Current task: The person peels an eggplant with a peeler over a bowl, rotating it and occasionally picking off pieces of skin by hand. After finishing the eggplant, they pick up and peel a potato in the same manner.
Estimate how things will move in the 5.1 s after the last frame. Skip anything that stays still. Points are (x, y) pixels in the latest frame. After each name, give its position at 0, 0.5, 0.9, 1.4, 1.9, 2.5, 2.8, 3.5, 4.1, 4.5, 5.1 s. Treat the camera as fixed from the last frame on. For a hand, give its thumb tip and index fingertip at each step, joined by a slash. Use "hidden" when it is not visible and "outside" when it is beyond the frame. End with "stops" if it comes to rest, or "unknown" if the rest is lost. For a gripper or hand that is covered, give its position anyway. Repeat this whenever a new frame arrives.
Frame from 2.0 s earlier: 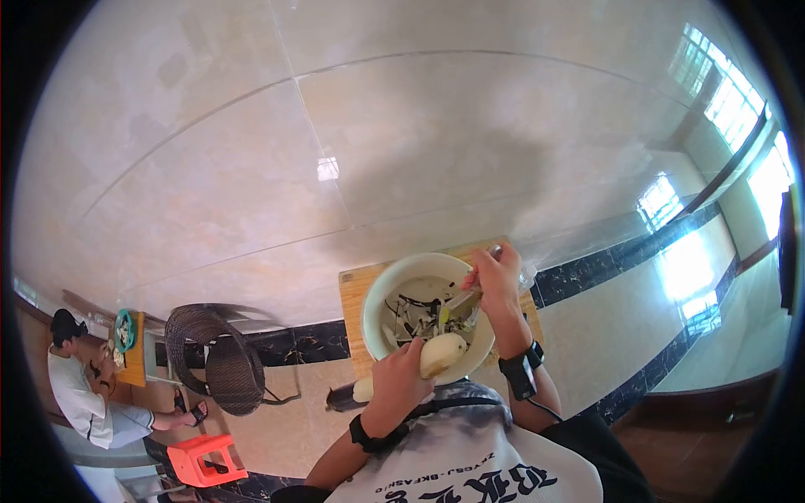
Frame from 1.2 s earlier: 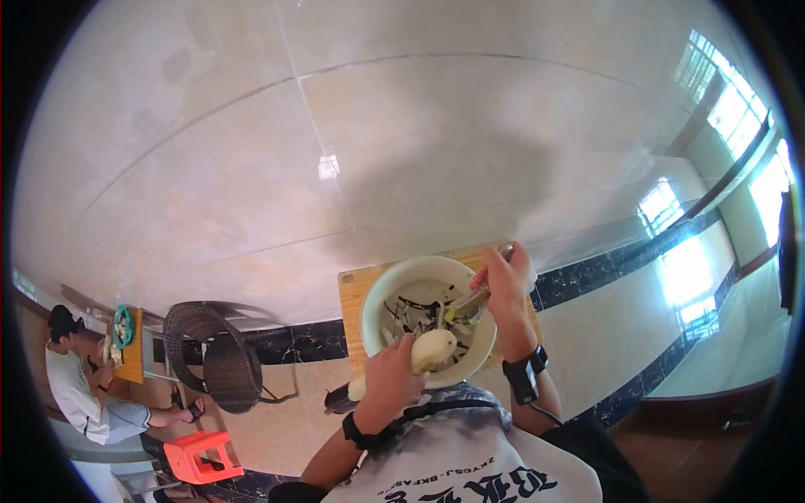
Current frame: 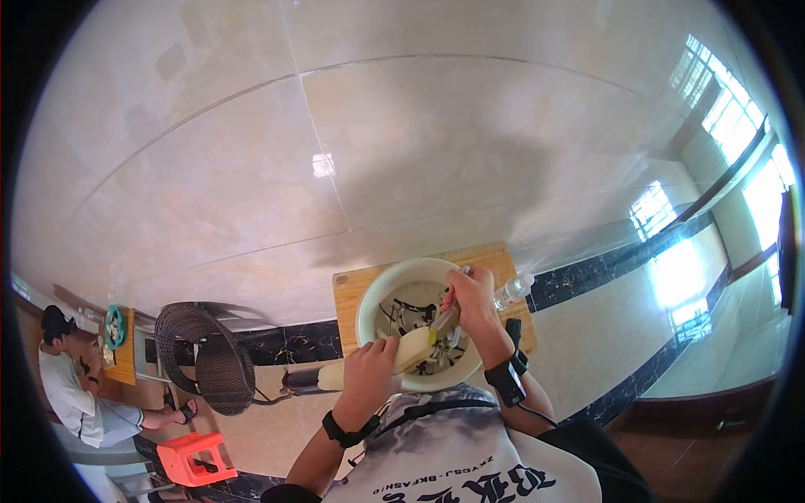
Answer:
long peeled eggplant: (402, 353) (404, 355) (409, 360) (406, 350) (411, 354) (412, 356) (412, 372) (394, 354) (392, 352) (392, 351) (400, 353)
green-headed peeler: (447, 319) (448, 317) (450, 322) (453, 320) (455, 320) (451, 320) (469, 293) (446, 313) (448, 312) (451, 312) (445, 309)
left hand: (401, 374)/(393, 348) (404, 377)/(396, 349) (402, 377)/(401, 351) (408, 370)/(399, 342) (412, 373)/(403, 346) (409, 376)/(402, 349) (405, 387)/(404, 358) (413, 386)/(415, 347) (418, 378)/(411, 331) (422, 376)/(414, 335) (431, 376)/(420, 334)
right hand: (450, 274)/(453, 278) (443, 269)/(448, 274) (441, 274)/(447, 279) (455, 268)/(468, 270) (456, 264)/(463, 267) (461, 266)/(468, 272) (485, 252)/(488, 259) (468, 261)/(475, 280) (474, 257)/(481, 278) (480, 254)/(487, 276) (474, 256)/(482, 276)

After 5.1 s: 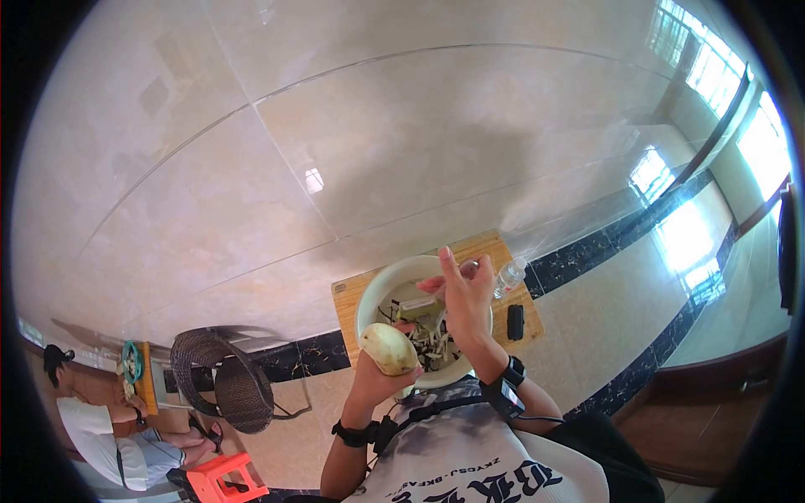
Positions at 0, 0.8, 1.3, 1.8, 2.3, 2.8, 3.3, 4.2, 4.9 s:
long peeled eggplant: (390, 352) (392, 362) (372, 361) (391, 362) (387, 370) (386, 369) (387, 370) (381, 366) (390, 371)
green-headed peeler: (425, 304) (415, 305) (399, 300) (413, 350) (411, 356) (415, 358) (416, 360) (405, 351) (389, 337)
left hand: (422, 373)/(408, 332) (422, 382)/(397, 327) (410, 377)/(391, 330) (418, 384)/(409, 350) (413, 397)/(403, 353) (412, 396)/(403, 356) (411, 395)/(402, 356) (408, 391)/(399, 352) (413, 392)/(391, 345)
right hand: (447, 249)/(460, 267) (447, 259)/(443, 269) (434, 299)/(432, 306) (413, 330)/(404, 318) (411, 331)/(404, 329) (410, 329)/(403, 327) (403, 339)/(404, 334) (410, 333)/(409, 322) (400, 331)/(401, 324)

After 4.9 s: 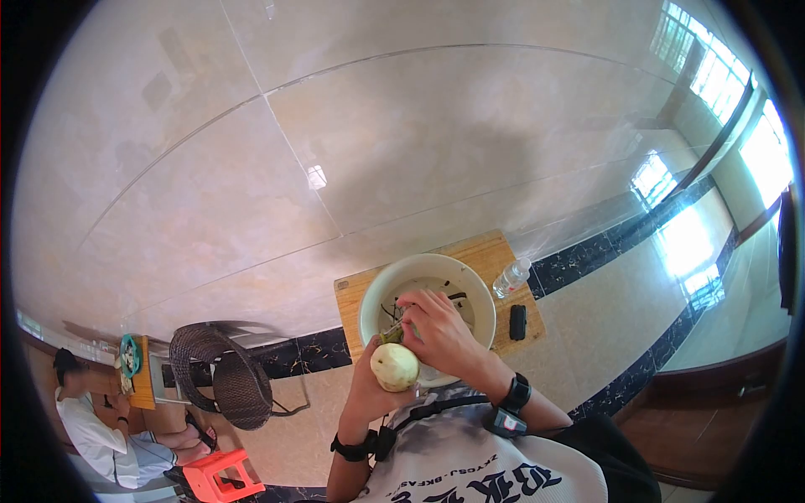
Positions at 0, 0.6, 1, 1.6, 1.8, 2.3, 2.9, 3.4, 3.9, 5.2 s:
green-headed peeler: (395, 334) (412, 345) (397, 336) (408, 338) (415, 340) (419, 341) (421, 344) (413, 341) (415, 342) (417, 346)
right hand: (407, 328)/(409, 321) (414, 323)/(418, 318) (407, 328)/(410, 321) (412, 329)/(417, 324) (425, 312)/(427, 306) (442, 306)/(438, 303) (427, 309)/(424, 303) (428, 329)/(419, 325) (429, 335)/(422, 326) (418, 329)/(409, 322)

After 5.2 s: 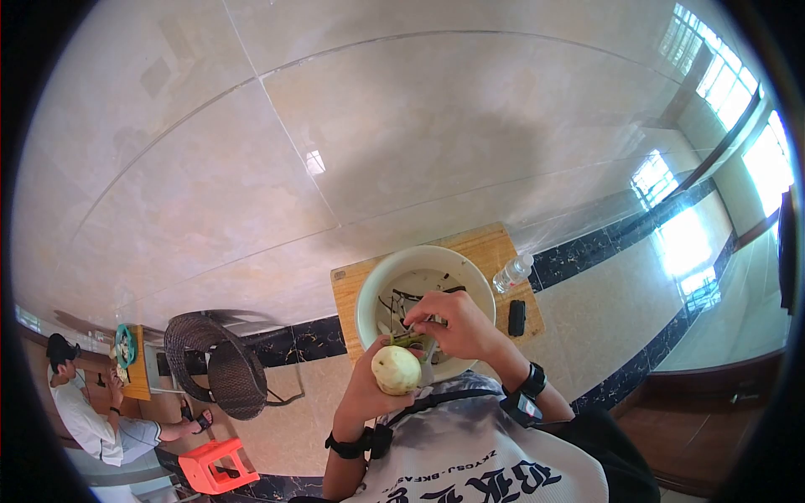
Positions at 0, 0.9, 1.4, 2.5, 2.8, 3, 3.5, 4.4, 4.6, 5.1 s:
long peeled eggplant: (396, 371) (398, 372) (403, 378) (409, 390) (412, 391) (412, 392) (416, 394) (414, 392) (414, 387) (411, 385)
green-headed peeler: (416, 346) (409, 343) (412, 348) (430, 358) (432, 358) (434, 359) (436, 361) (430, 357) stops
left hand: (417, 398)/(404, 341) (417, 392)/(405, 345) (416, 398)/(410, 351) (423, 416)/(437, 373) (423, 415)/(440, 373) (422, 417)/(440, 375) (425, 418)/(443, 376) (418, 418)/(437, 375) (418, 414)/(435, 374) (420, 411)/(430, 368)
right hand: (419, 329)/(409, 321) (414, 337)/(412, 328) (419, 345)/(421, 336) (430, 346)/(428, 352) (444, 349)/(437, 350) (445, 351)/(438, 351) (446, 355)/(446, 357) (447, 341)/(445, 345) stops

